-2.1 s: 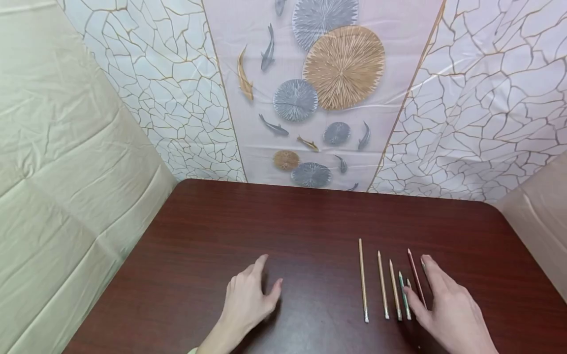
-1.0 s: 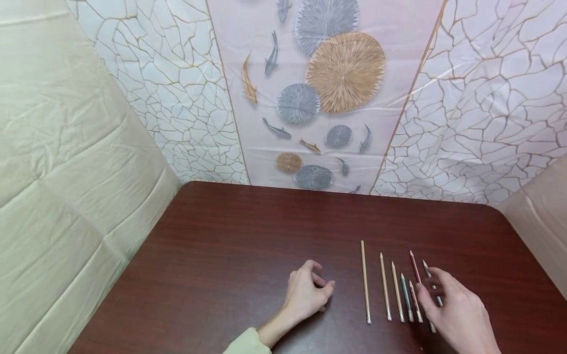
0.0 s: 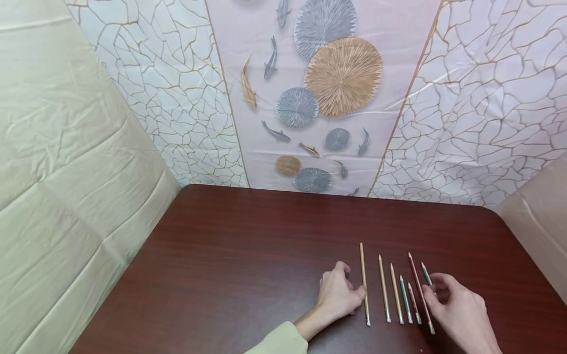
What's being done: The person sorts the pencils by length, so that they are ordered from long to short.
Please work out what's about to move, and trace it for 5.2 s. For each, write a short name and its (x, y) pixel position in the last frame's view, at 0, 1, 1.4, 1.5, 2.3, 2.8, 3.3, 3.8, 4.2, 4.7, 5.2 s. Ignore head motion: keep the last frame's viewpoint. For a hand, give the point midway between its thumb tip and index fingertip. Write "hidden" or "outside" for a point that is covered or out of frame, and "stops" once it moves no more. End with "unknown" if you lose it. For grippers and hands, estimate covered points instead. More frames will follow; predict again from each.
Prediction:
long unsharpened yellow pencil: (364, 283) (364, 283) (364, 283) (364, 283) (365, 283) (365, 283) (364, 284) (363, 283) (358, 283) (348, 279) (333, 278)
long red pencil: (421, 292) (421, 292) (421, 292) (421, 292) (421, 292) (421, 292) (421, 292) (424, 290) (419, 286) (404, 282) (380, 279)
left hand: (362, 277) (371, 280) (371, 280) (372, 280) (373, 283) (370, 285) (369, 285) (368, 285) (363, 283) (351, 276) (339, 276)
right hand: (430, 281) (432, 287) (431, 287) (431, 287) (427, 291) (425, 290) (425, 295) (427, 291) (423, 288) (409, 287) (387, 285)

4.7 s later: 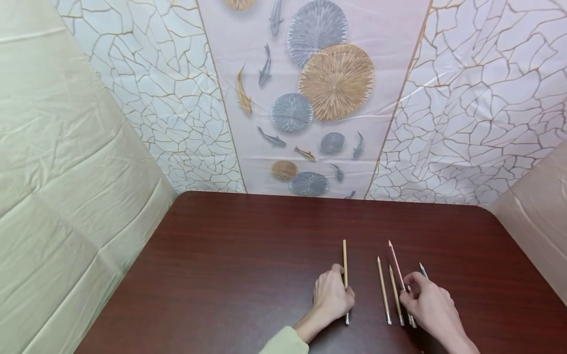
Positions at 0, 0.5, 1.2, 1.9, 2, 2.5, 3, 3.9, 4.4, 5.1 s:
long unsharpened yellow pencil: (346, 281) (331, 281) (306, 282) (283, 280) (280, 280) (270, 281) stops
long red pencil: (401, 282) (378, 281) (353, 283) (322, 282) (318, 282) (302, 284) (291, 285) (278, 285) stops
left hand: (350, 279) (337, 279) (312, 279) (290, 277) (288, 277) (278, 277) stops
right hand: (407, 288) (385, 286) (360, 287) (330, 287) (326, 286) (310, 287) (301, 287) (289, 287) stops

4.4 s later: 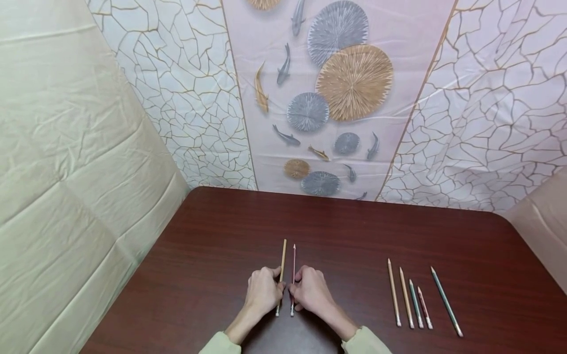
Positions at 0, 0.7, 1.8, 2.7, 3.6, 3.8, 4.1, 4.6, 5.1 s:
long red pencil: (293, 279) (293, 280) (296, 281) (297, 281) (306, 279) stops
left hand: (289, 274) (289, 274) (288, 272) (287, 272) (287, 273) (285, 271) (292, 269) (312, 275) (335, 281)
right hand: (298, 283) (297, 283) (297, 283) (299, 284) (298, 286) (300, 289) (311, 290) (324, 289) (344, 287)

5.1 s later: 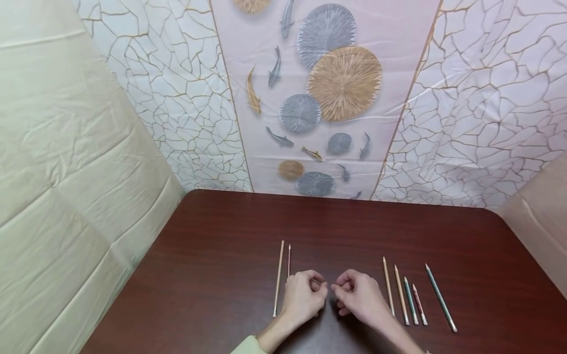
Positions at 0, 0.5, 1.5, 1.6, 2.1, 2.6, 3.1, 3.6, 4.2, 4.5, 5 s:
left hand: (330, 281) (337, 282) (355, 283) (356, 283) (364, 281) (374, 283) (382, 284) (389, 285) (392, 285) stops
right hand: (339, 286) (360, 284) (391, 286) (395, 286) (410, 285) (424, 288) (434, 288) (437, 290) (444, 293) (445, 293) (450, 291)

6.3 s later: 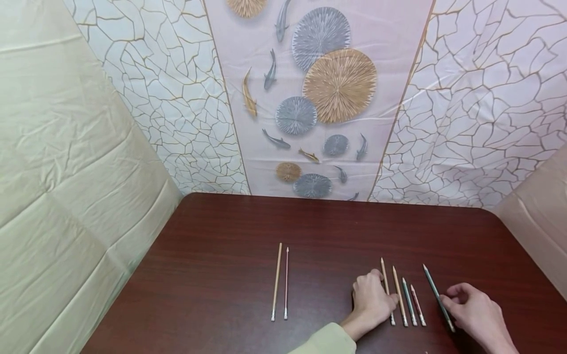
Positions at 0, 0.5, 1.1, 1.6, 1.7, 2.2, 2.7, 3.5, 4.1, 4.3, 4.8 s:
sharpened yellow pencil: (387, 290) (387, 290) (387, 291) (388, 291) (388, 292) (382, 288) (375, 285) (360, 284) (348, 282) (343, 283) (331, 279)
long green pencil: (439, 297) (439, 297) (442, 297) (442, 297) (442, 297) (442, 300) (438, 296) (412, 293) (391, 293) (384, 292) (375, 291)
left hand: (394, 285) (393, 290) (392, 291) (392, 288) (393, 288) (387, 285) (380, 283) (365, 281) (353, 280) (349, 281) (337, 277)
right hand: (447, 292) (442, 292) (442, 293) (444, 297) (444, 298) (442, 300) (440, 295) (417, 291) (397, 291) (391, 290) (383, 290)

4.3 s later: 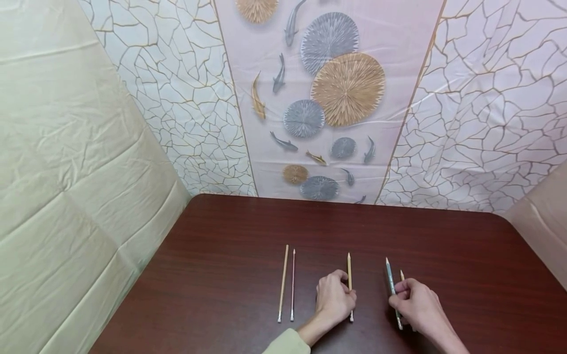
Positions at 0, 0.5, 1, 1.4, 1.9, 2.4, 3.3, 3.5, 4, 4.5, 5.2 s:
sharpened yellow pencil: (350, 285) (337, 282) (328, 283) (322, 284) (314, 285) (311, 284) (306, 285) stops
long green pencil: (393, 292) (384, 290) (375, 290) (371, 290) (362, 291) (354, 290) (329, 291) (324, 288) (319, 289) (315, 289) (312, 289)
left hand: (356, 284) (343, 280) (334, 281) (327, 282) (320, 283) (315, 283) (311, 288) stops
right hand: (399, 294) (390, 293) (380, 292) (377, 293) (369, 294) (360, 292) (336, 292) (332, 291) (325, 291) (319, 290) (317, 288)

